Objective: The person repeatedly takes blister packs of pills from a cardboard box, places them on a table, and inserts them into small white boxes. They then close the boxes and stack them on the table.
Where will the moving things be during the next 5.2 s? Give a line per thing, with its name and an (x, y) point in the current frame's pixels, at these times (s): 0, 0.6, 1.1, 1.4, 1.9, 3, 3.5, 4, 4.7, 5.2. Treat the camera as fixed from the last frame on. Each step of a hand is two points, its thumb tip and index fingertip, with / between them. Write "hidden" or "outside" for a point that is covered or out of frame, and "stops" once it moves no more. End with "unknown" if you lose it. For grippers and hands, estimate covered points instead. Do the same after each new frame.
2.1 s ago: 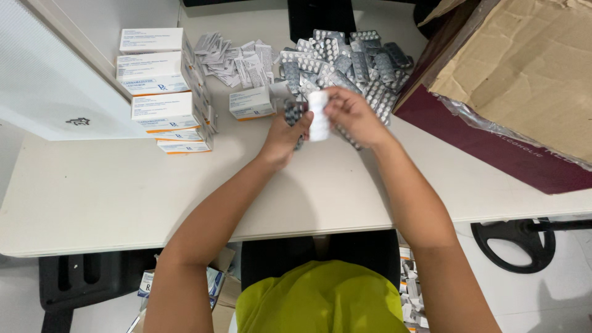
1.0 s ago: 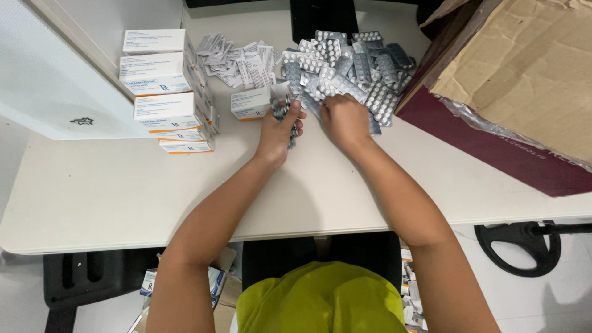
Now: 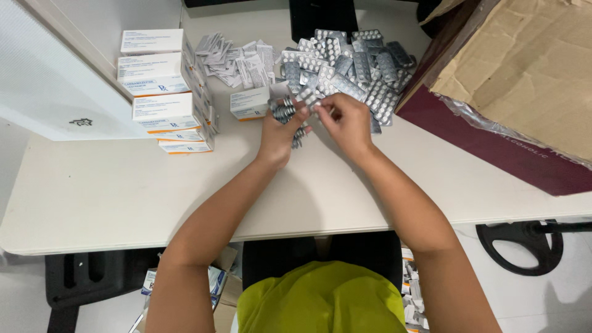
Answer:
stack of silver blister packs: (290, 120) (290, 121) (297, 131) (297, 125) (304, 133) (305, 135) (291, 120) stops
silver blister pack of white pills: hidden (351, 141) (307, 132) hidden hidden hidden hidden hidden hidden hidden
left hand: (304, 110)/(298, 104) (304, 112)/(298, 106) (312, 121)/(309, 119) (308, 117)/(305, 113) (314, 123)/(318, 125) (316, 127)/(320, 120) (301, 109)/(297, 103) stops
right hand: (317, 110)/(320, 106) (350, 149)/(351, 125) (309, 124)/(302, 109) (311, 138)/(311, 103) (299, 171)/(303, 93) (305, 174)/(304, 107) (308, 127)/(307, 115) (308, 126)/(307, 117) (311, 121)/(308, 114) (307, 127)/(307, 117)

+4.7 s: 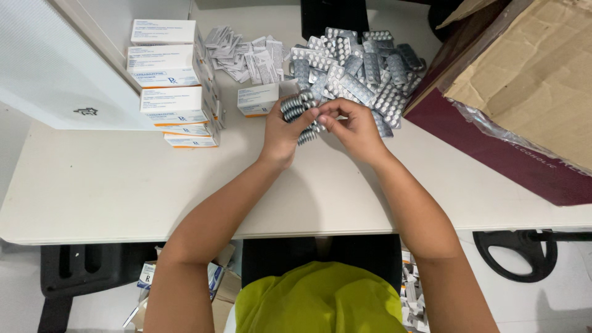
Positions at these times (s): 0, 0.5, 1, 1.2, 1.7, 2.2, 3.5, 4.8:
right hand: (321, 119)/(319, 112) (317, 125)/(318, 115) (321, 121)/(319, 113) (323, 118)/(320, 111) (320, 123)/(317, 113) (316, 126)/(316, 116) (310, 134)/(314, 112) (313, 133)/(317, 109)

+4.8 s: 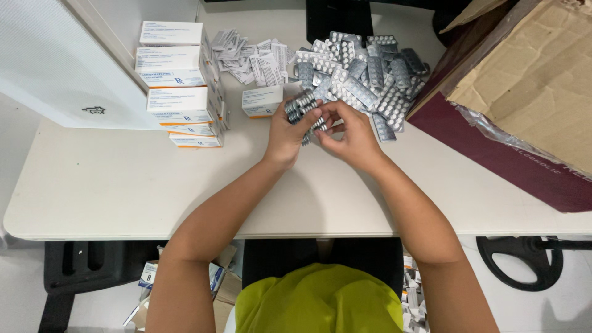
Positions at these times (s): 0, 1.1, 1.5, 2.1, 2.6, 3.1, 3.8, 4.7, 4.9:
stack of silver blister packs: (306, 115) (304, 114) (304, 114) (299, 117) (348, 97) (348, 90) (328, 113) stops
small white and orange medicine box: (262, 102) (262, 102) (262, 102) (262, 102) (262, 102) (270, 98) (280, 95) (283, 100) (284, 101)
left hand: (316, 110)/(309, 99) (312, 107)/(305, 96) (312, 107)/(304, 97) (307, 106)/(300, 97) (318, 109)/(300, 79) (264, 110)/(276, 76) (287, 116)/(299, 83) (284, 114)/(299, 91) (284, 116)/(300, 91)
right hand: (316, 134)/(320, 111) (303, 145)/(318, 107) (306, 140)/(317, 110) (300, 147)/(313, 107) (338, 111)/(357, 91) (350, 99)/(352, 85) (332, 117)/(325, 110) (328, 119)/(325, 108) (328, 119)/(326, 106)

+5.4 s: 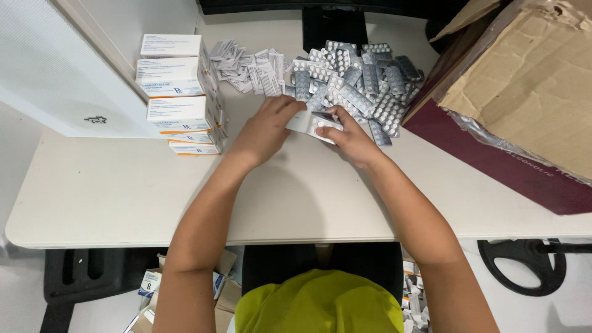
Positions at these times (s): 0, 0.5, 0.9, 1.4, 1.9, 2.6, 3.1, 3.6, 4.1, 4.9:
small white and orange medicine box: (292, 118) (323, 126) (318, 122) (319, 124) (327, 132) (319, 125) (317, 130) (322, 127) (272, 103) (172, 96)
left hand: (290, 134)/(304, 108) (324, 139)/(316, 111) (322, 133)/(310, 105) (319, 132)/(316, 105) (326, 139)/(325, 112) (320, 133)/(316, 99) (318, 131)/(314, 109) (314, 133)/(307, 110) (254, 127)/(227, 113) (167, 125)/(179, 117)
right hand: (319, 132)/(322, 118) (375, 100)/(373, 84) (333, 118)/(331, 101) (348, 101)/(345, 100) (338, 112)/(343, 93) (330, 120)/(322, 109) (329, 120)/(328, 112) (327, 126)/(333, 110) (281, 126)/(286, 105) (226, 112)/(225, 106)

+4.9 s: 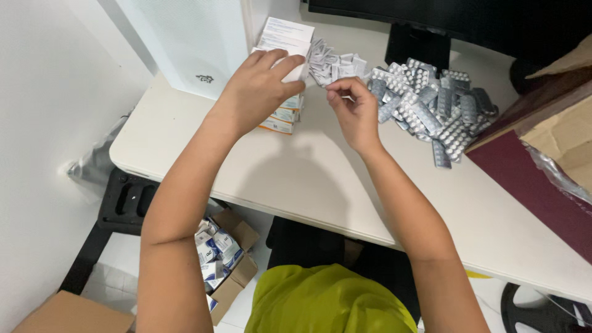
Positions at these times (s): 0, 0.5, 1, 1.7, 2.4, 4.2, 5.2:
large maroon cardboard box: (555, 157) (555, 157) outside outside outside outside outside
handful of silver blister packs: hidden hidden hidden outside outside outside (419, 107)
left hand: (284, 90)/(297, 86) (325, 106)/(365, 90) outside outside outside outside (587, 212)/outside
right hand: (328, 94)/(329, 89) (385, 127)/(384, 121) outside outside outside outside (473, 26)/(469, 13)

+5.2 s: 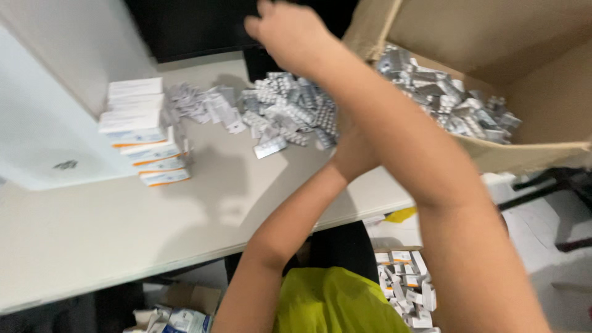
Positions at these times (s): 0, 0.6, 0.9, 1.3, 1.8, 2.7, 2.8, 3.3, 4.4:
large maroon cardboard box: (472, 88) (492, 81) (484, 91) (479, 91) (486, 86) (484, 79) stops
handful of silver blister packs: hidden (436, 75) (433, 69) (434, 80) (435, 83) (358, 30) (340, 18) (307, 103) (280, 118)
left hand: (408, 143)/(408, 117) (417, 171)/(375, 166) (409, 175)/(372, 169) (412, 168)/(372, 163) (419, 164)/(379, 154) (388, 66)/(379, 1) (299, 64)/(304, 12) (303, 100)/(278, 76) (255, 142)/(257, 129)
right hand: (275, 44)/(268, 35) (441, 77)/(435, 67) (427, 80)/(427, 62) (412, 111)/(421, 70) (436, 99)/(436, 87) unknown

